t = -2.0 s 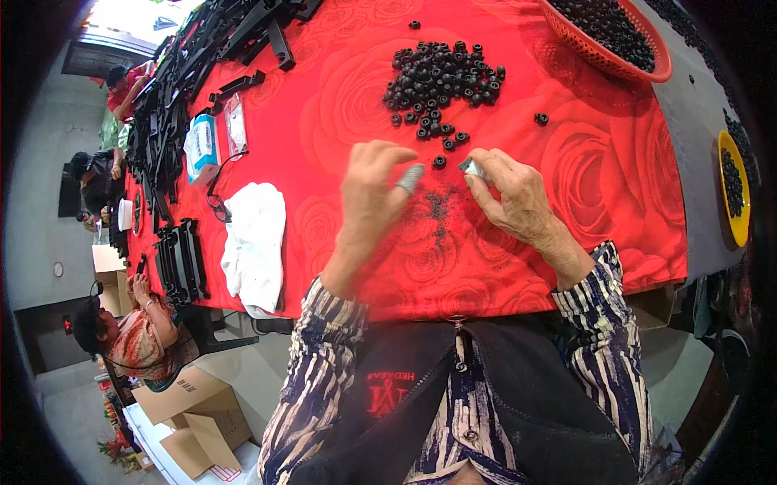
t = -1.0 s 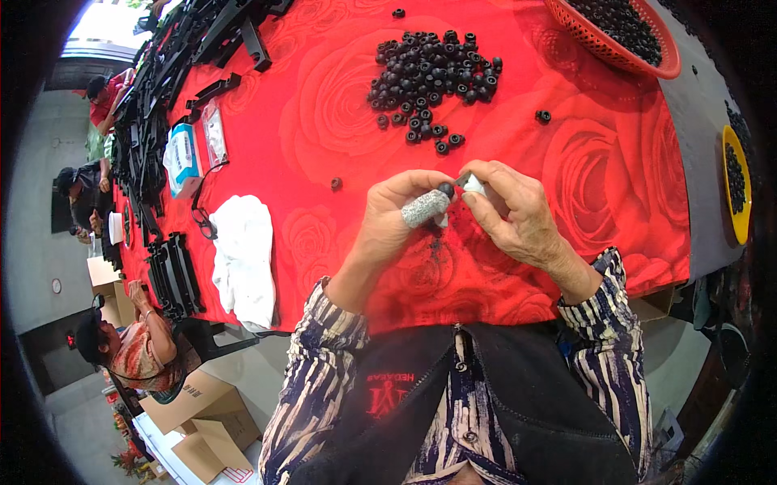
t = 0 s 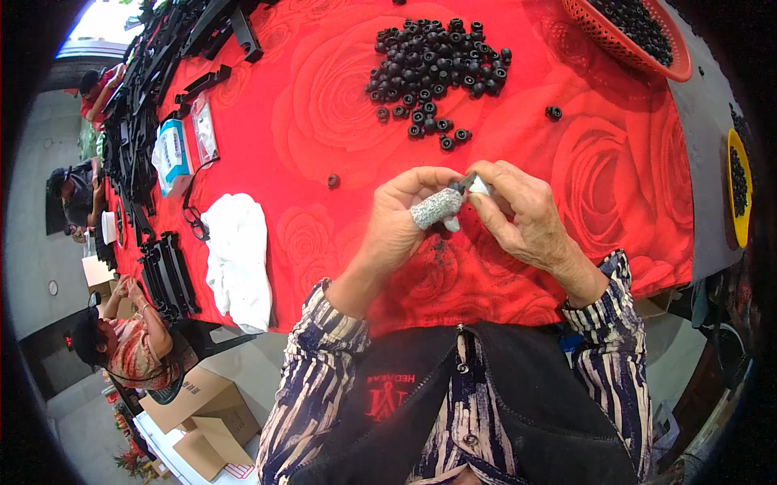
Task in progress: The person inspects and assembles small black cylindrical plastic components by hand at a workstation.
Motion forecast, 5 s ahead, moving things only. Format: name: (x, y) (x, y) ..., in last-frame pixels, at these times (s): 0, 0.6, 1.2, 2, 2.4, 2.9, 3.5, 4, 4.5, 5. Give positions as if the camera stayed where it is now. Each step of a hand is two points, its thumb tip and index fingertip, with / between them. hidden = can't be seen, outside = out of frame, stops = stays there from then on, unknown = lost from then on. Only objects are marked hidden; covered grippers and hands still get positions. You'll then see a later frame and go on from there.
left hand: (444, 196)/(454, 175) (449, 199)/(456, 180) (449, 207)/(456, 183) (452, 206)/(459, 184) stops

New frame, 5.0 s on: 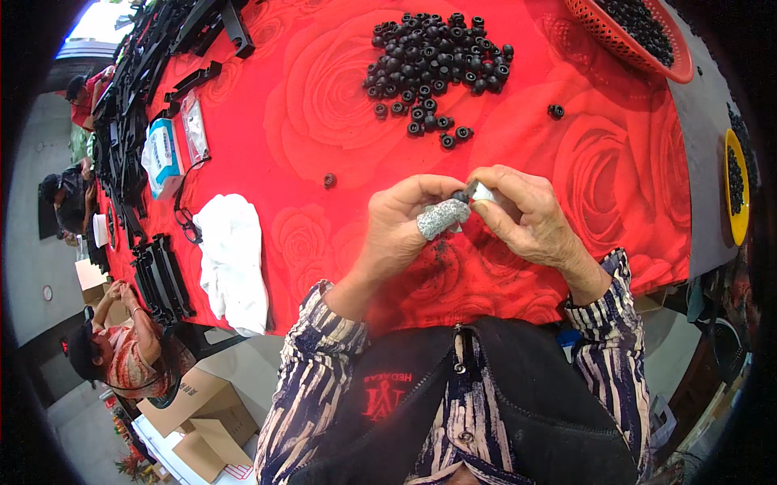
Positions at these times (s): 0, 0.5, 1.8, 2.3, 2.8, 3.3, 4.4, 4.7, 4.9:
small blade with white-wrapped handle: (478, 190) (476, 194) (484, 204) (486, 203) (473, 210) (474, 207) (484, 192) stops
small black cylindrical plastic component: (460, 196) (458, 199) (456, 182) (452, 185) (443, 176) (448, 183) (453, 195) (460, 201) (462, 200)
left hand: (455, 209)/(458, 186) (454, 211)/(456, 189) (448, 190)/(451, 176) (454, 193)/(446, 180) (450, 188)/(438, 172) (450, 193)/(441, 175) (452, 210)/(446, 184) (461, 219)/(454, 188) (461, 218)/(455, 188)
right hand: (477, 208)/(472, 182) (476, 211)/(473, 188) (482, 219)/(464, 176) (480, 224)/(459, 178) (472, 219)/(457, 172) (472, 222)/(453, 170) (485, 205)/(476, 179) stops

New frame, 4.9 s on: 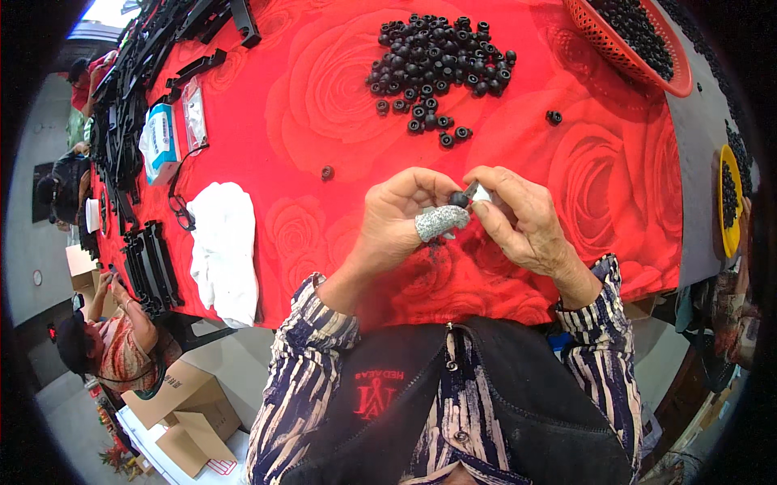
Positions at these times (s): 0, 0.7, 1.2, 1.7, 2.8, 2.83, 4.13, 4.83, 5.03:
small blade with white-wrapped handle: (478, 193) (474, 192) (473, 194) (472, 196) (472, 194) (472, 194) (474, 205) (478, 167) (488, 155)
small black cylindrical plastic component: (459, 199) (457, 195) (456, 195) (454, 194) (454, 189) (454, 189) (448, 182) (359, 133) (356, 138)
right hand: (477, 208)/(473, 182) (476, 208)/(472, 182) (475, 208)/(471, 185) (475, 210)/(471, 185) (473, 207)/(472, 182) (473, 207)/(471, 182) (470, 220)/(460, 174) (472, 184)/(474, 152) (480, 172)/(481, 144)

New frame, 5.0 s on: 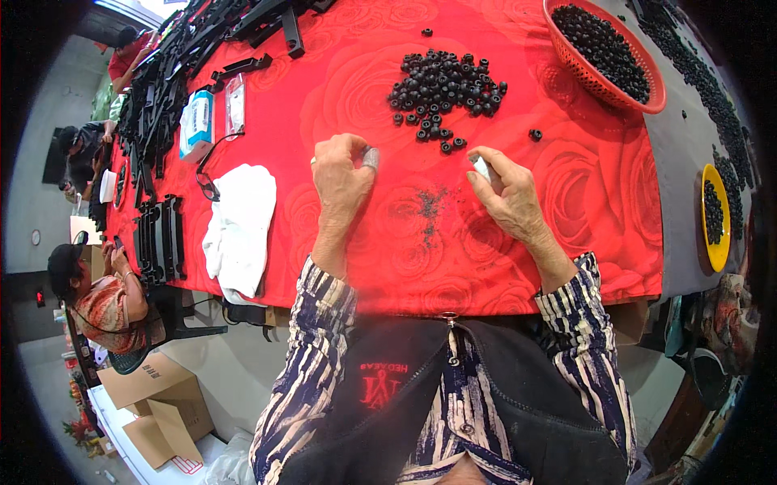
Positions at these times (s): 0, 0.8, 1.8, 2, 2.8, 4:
small blade with white-wrapped handle: (480, 165) (477, 167) (473, 190) (471, 200) (471, 208) (472, 185)
small black cylindrical plastic component: (375, 140) (362, 154) stops
small black cylindrical plastic component: (446, 147) (448, 145) (462, 183) (461, 191) (459, 187) hidden
left hand: (372, 152)/(361, 143) (446, 154)/(450, 138) (447, 180)/(459, 174) (445, 187)/(461, 187) (446, 189)/(457, 180) unknown
right hand: (472, 178)/(475, 155) (468, 174)/(471, 153) (466, 201)/(464, 172) (466, 210)/(464, 180) (468, 215)/(462, 178) (474, 195)/(474, 178)

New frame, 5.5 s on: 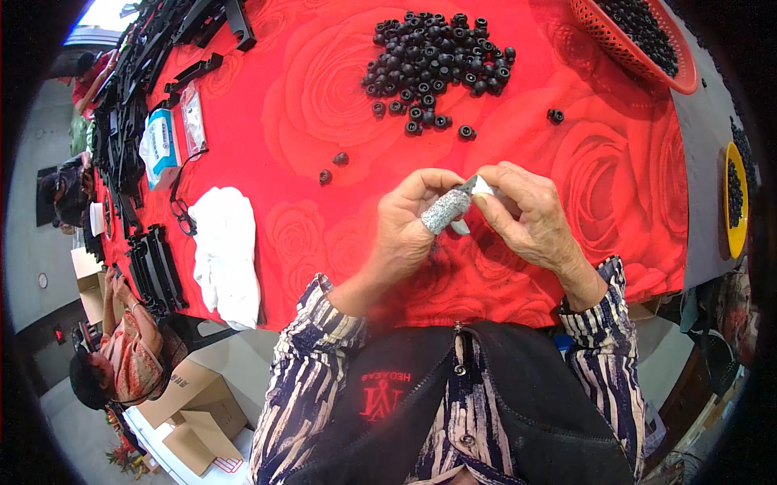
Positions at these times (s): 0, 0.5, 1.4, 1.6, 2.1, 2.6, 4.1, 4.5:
small blade with white-wrapped handle: (478, 186) (483, 182) (481, 184) (480, 185) (480, 187) hidden (495, 198) (483, 229)
small black cylindrical plastic component: (460, 189) (460, 185) (463, 190) (462, 190) (464, 191) hidden (474, 199) (467, 226)

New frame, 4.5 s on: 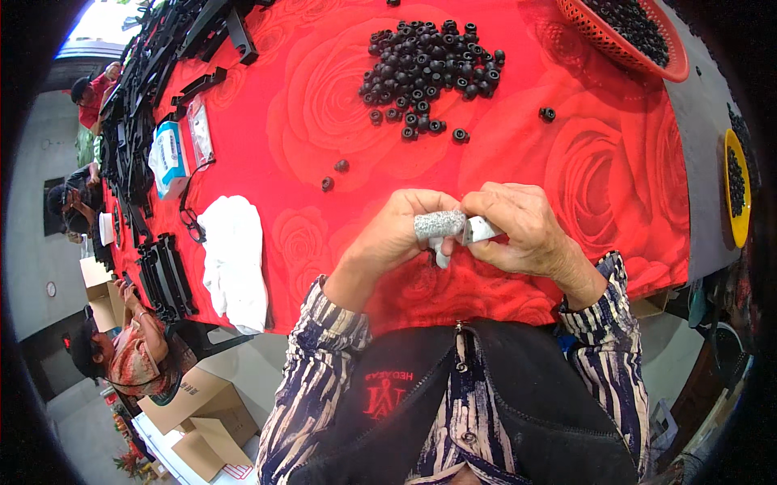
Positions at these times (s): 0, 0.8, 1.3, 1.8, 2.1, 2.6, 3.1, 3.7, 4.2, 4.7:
small blade with white-wrapped handle: (478, 229) (488, 242) (500, 233) (489, 229) (505, 216) (487, 197) (477, 198) (480, 193) (480, 198) (495, 231)
small black cylindrical plastic component: (463, 227) (462, 204) (454, 194) (453, 187) (444, 191) (376, 177) (327, 169) stops
small black cylindrical plastic component: (409, 133) (409, 133) (409, 133) (409, 133) (409, 133) (409, 133) (407, 128) (413, 154) (460, 192) (465, 225)
left hand: (455, 217)/(464, 222) (452, 209)/(469, 198) (438, 203)/(454, 185) (447, 201)/(456, 182) (450, 201)/(443, 182) (351, 162)/(342, 155) (413, 141)/(406, 123) (417, 162)/(412, 145) (446, 188)/(454, 170) (451, 221)/(467, 216)
right hand: (470, 236)/(469, 210) (471, 222)/(468, 199) (478, 224)/(474, 186) (475, 228)/(460, 178) (486, 220)/(468, 190) (480, 204)/(474, 184) (476, 205)/(470, 187) (479, 200)/(472, 184) (466, 207)/(462, 176) (470, 239)/(462, 213)

